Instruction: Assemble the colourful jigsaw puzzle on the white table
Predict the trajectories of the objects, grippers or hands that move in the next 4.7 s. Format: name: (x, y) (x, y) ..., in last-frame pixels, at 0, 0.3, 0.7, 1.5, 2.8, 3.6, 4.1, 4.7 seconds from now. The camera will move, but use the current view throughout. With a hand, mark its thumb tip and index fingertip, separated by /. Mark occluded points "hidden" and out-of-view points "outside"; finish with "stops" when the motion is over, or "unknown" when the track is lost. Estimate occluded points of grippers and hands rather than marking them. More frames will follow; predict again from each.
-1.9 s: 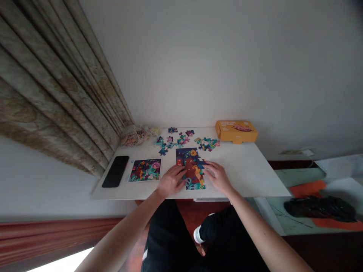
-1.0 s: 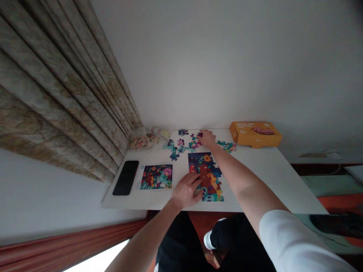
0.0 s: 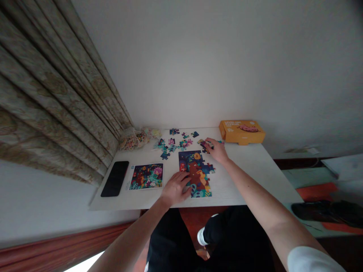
purple and magenta puzzle piece: hidden hidden hidden (202, 142) (185, 143) (185, 143) (185, 143) (194, 138)
left hand: (189, 188)/(193, 180) (189, 173)/(194, 168) (207, 150)/(208, 144) (204, 143)/(201, 141) (182, 142)/(183, 139) (190, 183)/(191, 175) stops
right hand: (205, 145)/(203, 141) (222, 151)/(218, 148) (216, 154)/(214, 154) (218, 150)/(220, 144) (223, 152)/(221, 149) (210, 142)/(208, 137) (184, 145)/(186, 138) (190, 142)/(191, 136)

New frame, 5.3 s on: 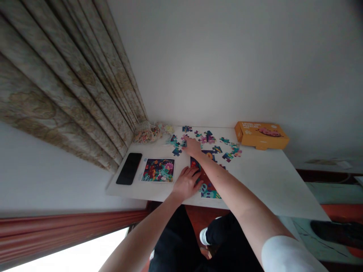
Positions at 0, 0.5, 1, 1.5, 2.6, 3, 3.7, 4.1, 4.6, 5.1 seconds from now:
teal leaf-patterned corner puzzle piece: (184, 144) (191, 147) (202, 178) (198, 187) (195, 186) (195, 185) (195, 183) (196, 183) (195, 185) (195, 187)
left hand: (201, 181)/(203, 174) (191, 170)/(193, 166) (201, 183)/(202, 175) (195, 197)/(197, 190) (200, 206)/(206, 191) stops
right hand: (183, 148)/(183, 139) (191, 150)/(192, 145) (203, 180)/(205, 178) (212, 184)/(210, 177) (211, 186)/(208, 177) stops

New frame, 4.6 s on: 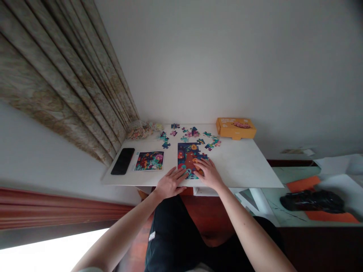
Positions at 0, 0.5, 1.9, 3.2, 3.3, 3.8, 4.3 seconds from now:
left hand: (185, 188)/(189, 174) (186, 188)/(188, 175) (167, 145)/(168, 142) (198, 135)/(195, 131) (197, 135)/(195, 131) (194, 134)/(195, 131) (192, 137)/(196, 134)
right hand: (195, 171)/(192, 165) (194, 171)/(191, 165) (209, 147)/(209, 146) (209, 144)/(209, 142) (208, 144)/(209, 141) (208, 143)/(210, 141) (204, 147)/(202, 145)

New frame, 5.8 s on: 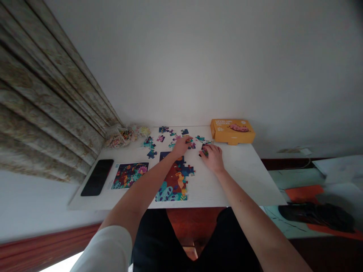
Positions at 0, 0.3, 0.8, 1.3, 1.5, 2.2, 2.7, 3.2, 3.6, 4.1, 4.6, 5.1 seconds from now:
green, yellow and pink puzzle piece: (187, 139) (185, 139) (190, 155) (192, 186) (191, 189) (190, 193) (189, 195) (190, 191) (189, 192) stops
left hand: (190, 144)/(193, 139) (188, 142)/(189, 141) (186, 154)/(187, 149) (181, 197)/(185, 191) (182, 198)/(185, 192) (182, 199)/(188, 193) (182, 199)/(188, 195) (182, 198)/(188, 193) (183, 197)/(188, 194) (182, 191)/(183, 179) stops
right hand: (201, 151)/(202, 149) (204, 149)/(204, 148) (192, 157)/(194, 152) (191, 185)/(192, 179) (190, 189)/(191, 185) (192, 190)/(192, 189) (194, 200)/(190, 197) (193, 194)/(190, 191) (193, 194)/(191, 193) (215, 155)/(214, 152) (206, 150)/(209, 149) (221, 146)/(219, 145)

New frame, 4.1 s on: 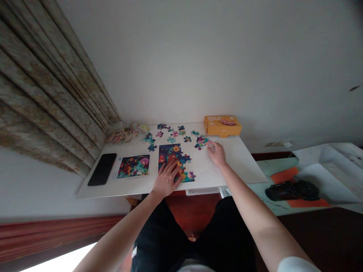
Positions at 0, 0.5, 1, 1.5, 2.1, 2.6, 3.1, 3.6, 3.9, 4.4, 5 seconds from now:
left hand: (181, 177)/(181, 167) (181, 176)/(181, 168) (180, 175)/(181, 169) (179, 175)/(181, 171) (178, 174)/(180, 172) (177, 174)/(179, 172) (177, 172)/(181, 166) (176, 167)/(179, 162) (167, 141)/(169, 137) (165, 127)/(161, 124) (165, 129)/(160, 126)
right hand: (208, 146)/(207, 144) (201, 143)/(203, 142) (213, 139)/(212, 138) (199, 149)/(202, 145) (201, 148)/(204, 143) (204, 147)/(204, 144) stops

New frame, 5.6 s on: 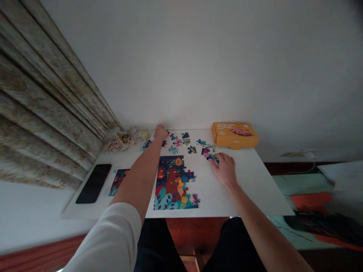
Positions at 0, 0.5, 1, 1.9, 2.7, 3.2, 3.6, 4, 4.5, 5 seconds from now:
navy puzzle piece with orange detail: (166, 132) (165, 131) (190, 182) (191, 168) (191, 166) (191, 166) (188, 167) (186, 168) (187, 168) (189, 165)
left hand: (169, 133)/(163, 127) (168, 136)/(166, 130) (189, 182)/(189, 174) (188, 185)/(190, 176) stops
right hand: (211, 159)/(214, 156) (212, 158)/(214, 156) (194, 181)/(193, 173) (193, 163)/(193, 161) (190, 166)/(189, 161) (189, 164)/(188, 162) (189, 169)/(183, 163) (188, 176)/(184, 170) (188, 176)/(183, 170) (190, 164)/(186, 159)

